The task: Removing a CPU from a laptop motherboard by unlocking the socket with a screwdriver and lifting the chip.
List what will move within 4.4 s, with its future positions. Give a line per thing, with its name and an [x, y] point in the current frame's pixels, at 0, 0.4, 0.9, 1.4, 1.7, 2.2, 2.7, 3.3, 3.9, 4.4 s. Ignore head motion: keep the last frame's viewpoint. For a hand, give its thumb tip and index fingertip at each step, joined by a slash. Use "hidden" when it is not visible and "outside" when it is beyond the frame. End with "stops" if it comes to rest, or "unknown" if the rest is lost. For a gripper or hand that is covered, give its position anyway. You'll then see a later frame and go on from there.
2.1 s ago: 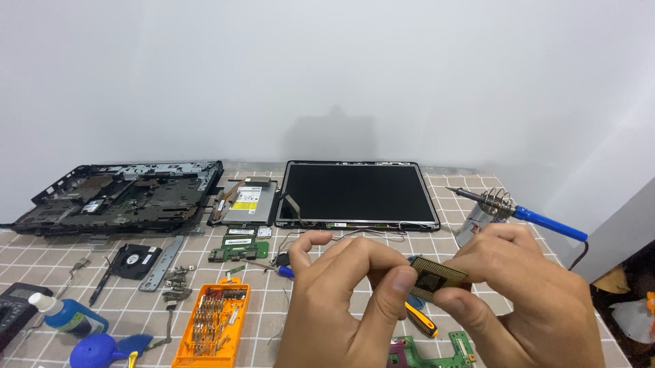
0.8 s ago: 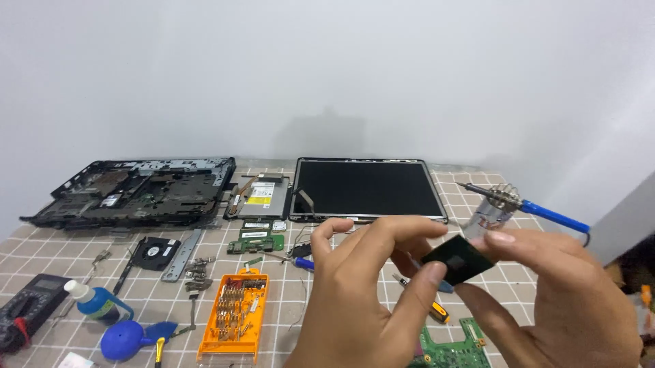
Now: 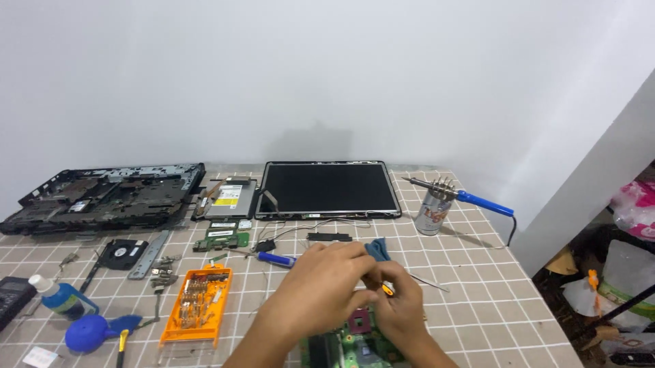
square green CPU chip: [331, 253] [321, 261] [235, 244] [326, 272] [268, 244] [238, 248] [241, 253] stops
small brush with blue bristles and yellow-black handle: [123, 342] [123, 342] [123, 342] [123, 342] [123, 342] [123, 342] [123, 342] [123, 342] [123, 342] [138, 312]
left hand: [375, 296]/[368, 283] [320, 257]/[325, 255] [232, 248]/[236, 243] [320, 285]/[328, 264] [268, 259]/[275, 240] [237, 253]/[239, 240] [239, 257]/[242, 245] [212, 245]/[217, 222] [123, 333]/[135, 318] [131, 347]/[139, 324]
right hand: [373, 280]/[371, 276] [347, 286]/[344, 274] [336, 302]/[333, 301] [356, 278]/[354, 268] [356, 284]/[352, 275] [358, 279]/[355, 273] [364, 280]/[362, 268] [363, 283]/[365, 270] stops

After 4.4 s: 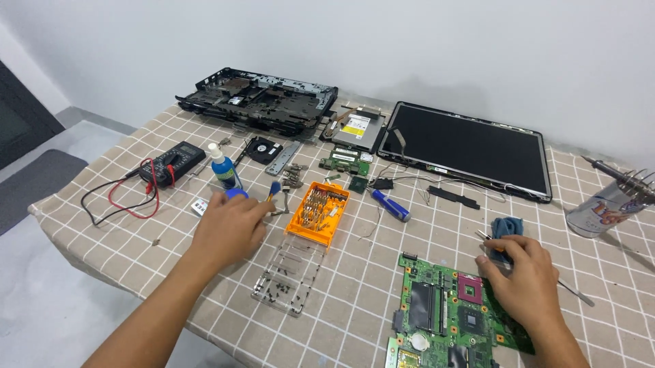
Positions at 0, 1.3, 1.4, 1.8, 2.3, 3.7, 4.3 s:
blue rubber air blower: [235, 196] [416, 280] [455, 293] [419, 255] [445, 256] [445, 263] [447, 263]
small brush with blue bristles and yellow-black handle: [269, 200] [460, 249] [496, 261] [544, 228] [497, 264] [516, 268] [479, 284]
left hand: [267, 224]/[273, 209] [423, 250]/[434, 230] [465, 261]/[473, 237] [415, 218]/[435, 226] [459, 280]/[446, 243] [456, 276]/[457, 251] [463, 278]/[458, 252]
right hand: [481, 258]/[485, 245] [475, 269]/[464, 239] [489, 267]/[468, 242] [561, 236]/[540, 230] [515, 249]/[506, 254] [519, 248]/[519, 256] [493, 257]/[491, 266]

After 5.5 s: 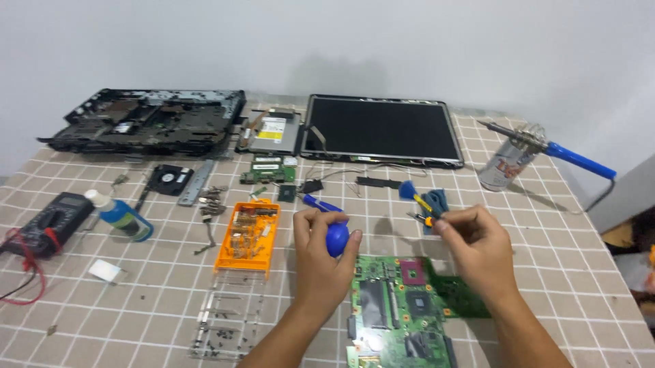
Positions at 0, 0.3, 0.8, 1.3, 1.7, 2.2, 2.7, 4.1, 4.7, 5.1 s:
square green CPU chip: [287, 193] [287, 193] [287, 193] [278, 188] [277, 189] [278, 187] [371, 218] [416, 268] [420, 266] [414, 269]
blue rubber air blower: [337, 239] [319, 234] [313, 237] [307, 241] [302, 243] stops
small brush with blue bristles and yellow-black handle: [425, 206] [351, 229] [318, 249] stops
left hand: [360, 233]/[348, 221] [337, 225]/[327, 223] [267, 204]/[256, 198] [265, 203]/[252, 198] [261, 205]/[245, 198] [267, 207]/[250, 198] [299, 214]/[281, 203] [404, 292]/[402, 264] [405, 292]/[407, 260] [404, 292]/[404, 257]
right hand: [439, 225]/[442, 226] [361, 245]/[363, 243] [305, 198]/[306, 191] [286, 194]/[289, 177] [276, 202]/[267, 181] [276, 200]/[269, 183] [368, 233]/[362, 207] [424, 282]/[415, 243] [418, 281]/[426, 257] [405, 284]/[410, 260]

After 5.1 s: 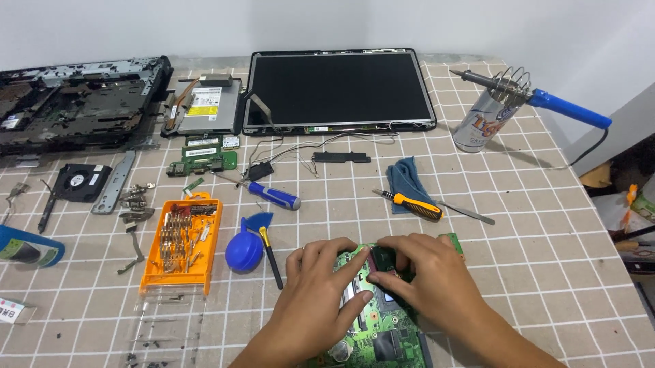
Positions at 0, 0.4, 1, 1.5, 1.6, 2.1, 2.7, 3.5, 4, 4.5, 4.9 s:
square green CPU chip: [383, 260] [384, 261] [383, 263] [383, 260] [383, 259] [382, 265] [381, 264] [388, 276] stops
orange and black screwdriver: [416, 205] [416, 205] [416, 205] [416, 205] [416, 205] [416, 205] [416, 205] [427, 210] [417, 232] stops
left hand: [370, 293]/[369, 251] [370, 294]/[368, 249] [370, 295]/[368, 248] [370, 295]/[368, 250] [370, 295]/[368, 252] [370, 295]/[370, 254] [370, 295]/[374, 267] [375, 305]/[377, 269] [378, 313]/[380, 272] stops
right hand: [373, 279]/[378, 250] [388, 281]/[378, 241] [387, 280]/[377, 247] [387, 275]/[385, 246] [388, 275]/[387, 242] [383, 279]/[381, 259] [393, 264]/[384, 246] [436, 215]/[430, 198] [418, 236]/[429, 213] [411, 246]/[425, 221] [409, 244]/[426, 220]

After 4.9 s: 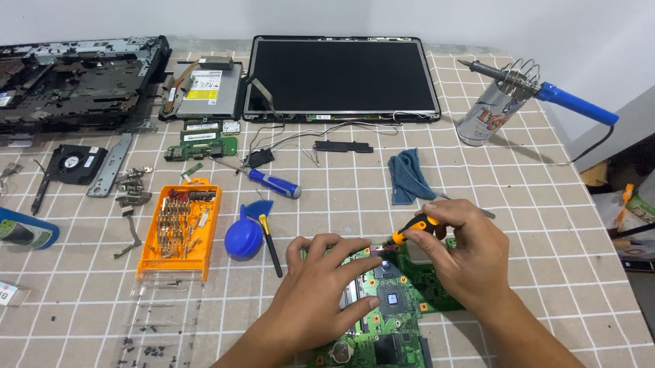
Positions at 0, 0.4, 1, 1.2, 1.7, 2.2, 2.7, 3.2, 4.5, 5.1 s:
orange and black screwdriver: [414, 227] [412, 229] [403, 234] [403, 234] [402, 231] [401, 226] [395, 228] [392, 229] [389, 231] [407, 204]
right hand: [409, 234]/[428, 210] [406, 238]/[425, 213] [392, 247]/[405, 221] [392, 244]/[403, 216] [400, 236]/[408, 220] [398, 231]/[403, 211] [396, 235]/[396, 211] [395, 237]/[393, 213] [389, 245]/[392, 217] [429, 200]/[432, 191]

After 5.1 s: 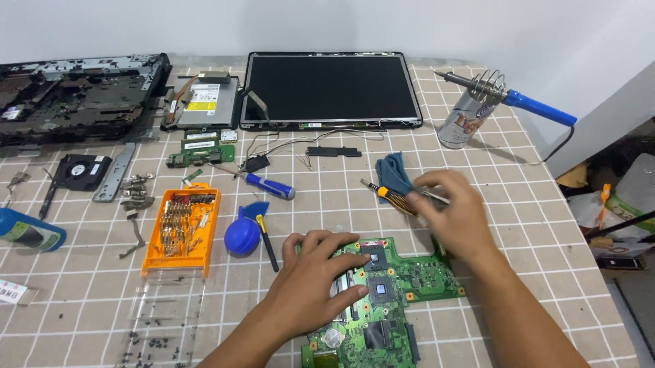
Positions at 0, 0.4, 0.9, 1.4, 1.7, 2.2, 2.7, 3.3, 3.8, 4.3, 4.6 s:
orange and black screwdriver: [395, 199] [395, 199] [396, 204] [387, 209] [396, 193] [385, 191] [383, 191] [316, 240] stops
left hand: [366, 291]/[368, 262] [362, 287]/[361, 269] [350, 281]/[349, 244] [356, 286]/[348, 243] [364, 281]/[350, 239] [360, 277]/[355, 243] [355, 275]/[355, 245] [348, 282]/[349, 252] [346, 285]/[347, 253] stops
right hand: [412, 197]/[415, 189] [437, 185]/[433, 183] [411, 202]/[411, 189] [397, 212]/[399, 190] [408, 203]/[411, 183] [409, 211]/[387, 192] [396, 195]/[390, 180] [364, 162]/[368, 163] [352, 179]/[355, 181] [295, 165]/[306, 173] [289, 162]/[296, 160]

